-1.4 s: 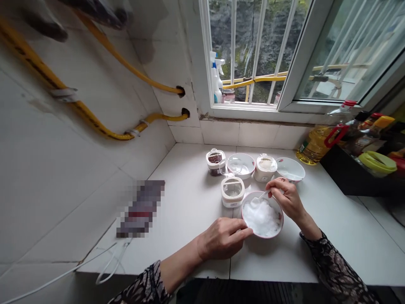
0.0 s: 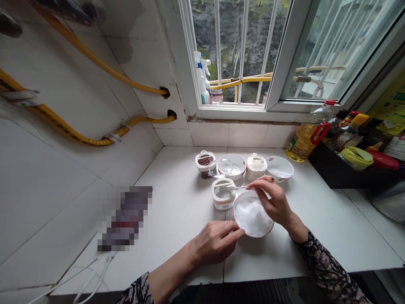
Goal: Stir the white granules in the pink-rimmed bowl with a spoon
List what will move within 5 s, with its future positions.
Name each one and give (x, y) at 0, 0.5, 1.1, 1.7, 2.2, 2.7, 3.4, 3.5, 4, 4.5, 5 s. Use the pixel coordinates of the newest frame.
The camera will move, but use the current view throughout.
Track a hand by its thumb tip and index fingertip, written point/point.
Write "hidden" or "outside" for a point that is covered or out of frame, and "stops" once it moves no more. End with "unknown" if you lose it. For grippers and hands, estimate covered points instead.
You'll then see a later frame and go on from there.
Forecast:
small white plastic spoon: (237, 188) (255, 195) (251, 197) (253, 195) (245, 182) (254, 192) (252, 196) (250, 199) (254, 195) (238, 184) (255, 194)
right hand: (257, 187)/(248, 189) (260, 190)/(255, 195) (259, 191)/(252, 196) (264, 185)/(260, 188) (260, 179)/(256, 179) (266, 184)/(260, 189) (259, 189)/(253, 193) (257, 192)/(251, 196) (265, 185)/(260, 188) (254, 182)/(248, 183) (264, 188)/(258, 193)

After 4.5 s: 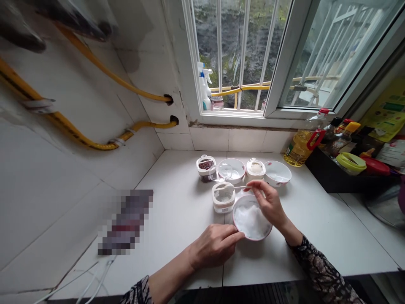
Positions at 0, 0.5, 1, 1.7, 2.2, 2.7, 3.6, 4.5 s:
small white plastic spoon: (237, 187) (253, 198) (250, 199) (252, 198) (244, 184) (253, 194) (251, 200) (251, 200)
right hand: (253, 186)/(247, 187) (262, 192)/(256, 196) (257, 194)/(251, 198) (262, 189)/(257, 193) (258, 182)/(253, 182) (265, 187)/(260, 191) (261, 190)/(256, 194) (261, 190)/(256, 194)

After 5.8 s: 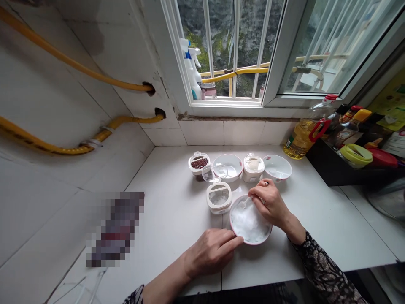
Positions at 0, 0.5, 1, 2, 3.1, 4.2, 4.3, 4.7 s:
small white plastic spoon: (247, 202) (246, 200) (249, 199) (250, 196) (247, 202) (243, 188) (233, 190) (251, 197)
right hand: (256, 195)/(249, 199) (255, 193)/(248, 198) (260, 188)/(255, 192) (263, 189)/(256, 194) (256, 194)/(249, 200) (257, 182)/(252, 183) (251, 187)/(244, 188) (265, 189)/(258, 195)

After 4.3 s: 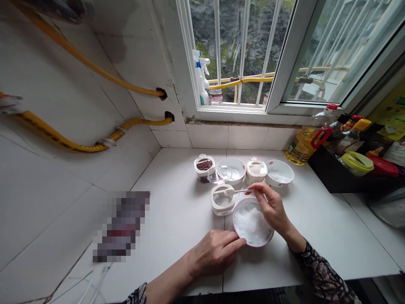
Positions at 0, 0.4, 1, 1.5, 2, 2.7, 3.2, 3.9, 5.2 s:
small white plastic spoon: (237, 192) (255, 199) (262, 204) (261, 203) (261, 204) (261, 202) (234, 194) (261, 203) (249, 194)
right hand: (254, 190)/(247, 190) (268, 192)/(261, 197) (273, 194)/(267, 200) (271, 192)/(265, 197) (270, 193)/(265, 199) (270, 190)/(266, 195) (251, 194)/(243, 195) (271, 193)/(266, 201) (262, 188)/(257, 189)

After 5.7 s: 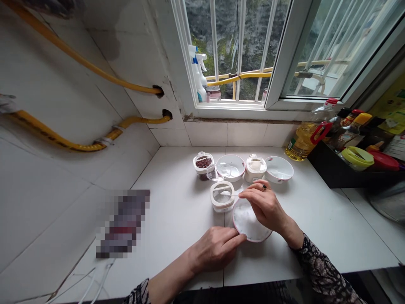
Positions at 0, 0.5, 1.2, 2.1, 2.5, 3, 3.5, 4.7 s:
small white plastic spoon: (233, 194) (258, 202) (259, 200) (258, 197) (232, 192) (255, 199) (256, 199) (240, 191)
right hand: (251, 197)/(238, 199) (265, 195)/(260, 201) (268, 187)/(264, 192) (267, 187)/(263, 190) (249, 194)/(239, 196) (265, 192)/(259, 198) (267, 189)/(261, 194) (258, 191)/(248, 192)

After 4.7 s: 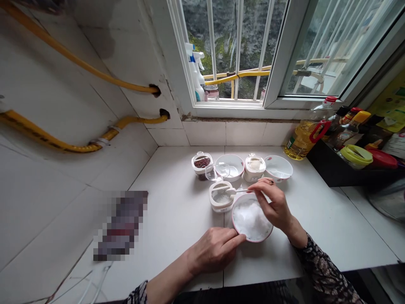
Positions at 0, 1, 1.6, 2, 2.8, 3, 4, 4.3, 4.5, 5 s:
small white plastic spoon: (239, 191) (255, 201) (241, 188) (239, 191) (255, 199) stops
right hand: (256, 191)/(247, 192) (264, 188)/(260, 192) (256, 183)/(251, 184) (257, 190)/(249, 193) (264, 189)/(260, 194) (265, 189)/(260, 193) (263, 193)/(257, 198) (262, 192)/(257, 199) (267, 190)/(261, 195) (266, 190)/(261, 196)

